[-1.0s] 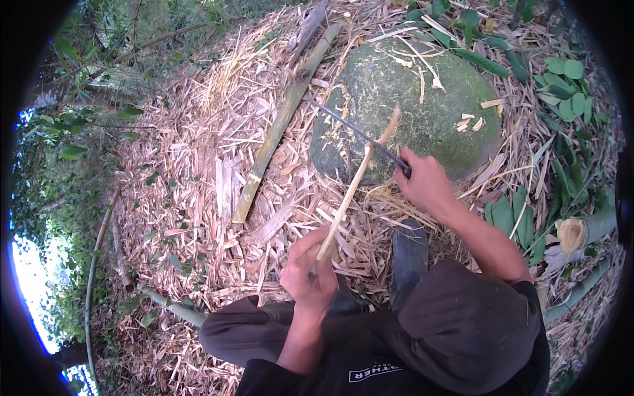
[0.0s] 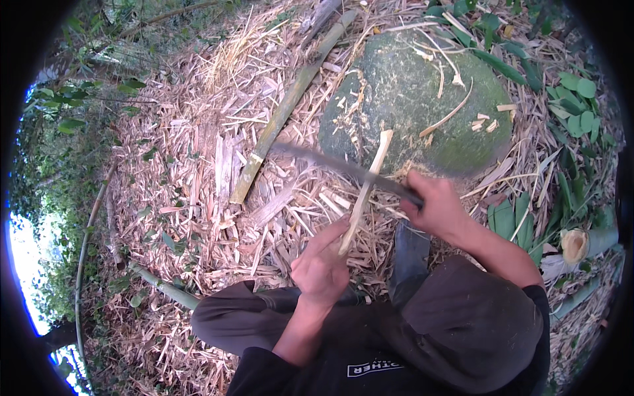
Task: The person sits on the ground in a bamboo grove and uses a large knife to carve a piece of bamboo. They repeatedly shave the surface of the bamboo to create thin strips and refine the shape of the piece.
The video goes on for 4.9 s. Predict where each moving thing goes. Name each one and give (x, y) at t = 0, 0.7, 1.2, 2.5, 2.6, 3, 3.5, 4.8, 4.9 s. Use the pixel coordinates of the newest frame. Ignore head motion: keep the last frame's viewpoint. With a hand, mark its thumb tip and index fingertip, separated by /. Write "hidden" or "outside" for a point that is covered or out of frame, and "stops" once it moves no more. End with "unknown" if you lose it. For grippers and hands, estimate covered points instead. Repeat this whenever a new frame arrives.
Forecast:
large knife with holes in the blade: (352, 172) (412, 139) (425, 151) (410, 186) (388, 199) (366, 269) (350, 215) (349, 264) (351, 241)
pale thin bamboo stick: (365, 193) (379, 197) (392, 196) (370, 204) (368, 196) (377, 191) (377, 195) (396, 202) (396, 202)
left hand: (351, 241)/(341, 237) (376, 252)/(369, 250) (401, 268)/(414, 251) (372, 240)/(358, 219) (364, 237)/(353, 229) (361, 257)/(353, 246) (362, 253)/(353, 244) (392, 263)/(386, 253) (395, 263)/(389, 254)
right hand: (403, 209)/(409, 196) (431, 184)/(437, 182) (432, 193)/(434, 188) (432, 207)/(439, 201) (426, 210)/(433, 202) (410, 239)/(417, 224) (403, 242)/(412, 226) (411, 234)/(420, 217) (412, 226)/(421, 210)

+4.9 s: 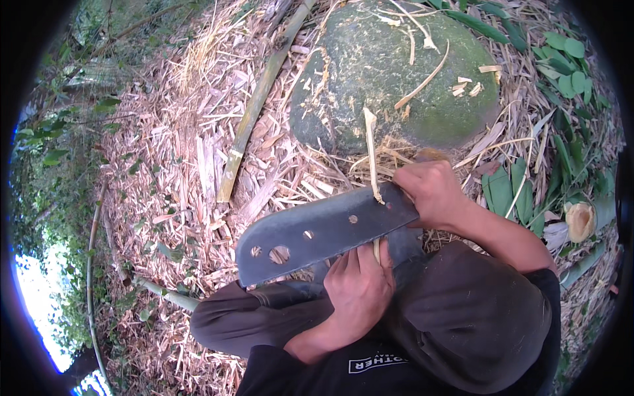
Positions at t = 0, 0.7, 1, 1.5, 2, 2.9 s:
large knife with holes in the blade: (332, 230) (341, 160) (337, 152) (345, 124) (347, 137) (354, 110)
pale thin bamboo stick: (374, 183) (380, 195) (370, 188) (368, 187) (367, 187) (352, 178)
left hand: (381, 249)/(373, 240) (391, 243)/(379, 255) (375, 244)/(367, 254) (372, 243)/(363, 252) (369, 242)/(360, 252) (354, 230)/(340, 240)
right hand: (397, 206)/(405, 188) (401, 185)/(410, 170) (395, 177)/(405, 162) (397, 154)/(408, 142) (401, 156)/(412, 147) (399, 142)/(412, 134)

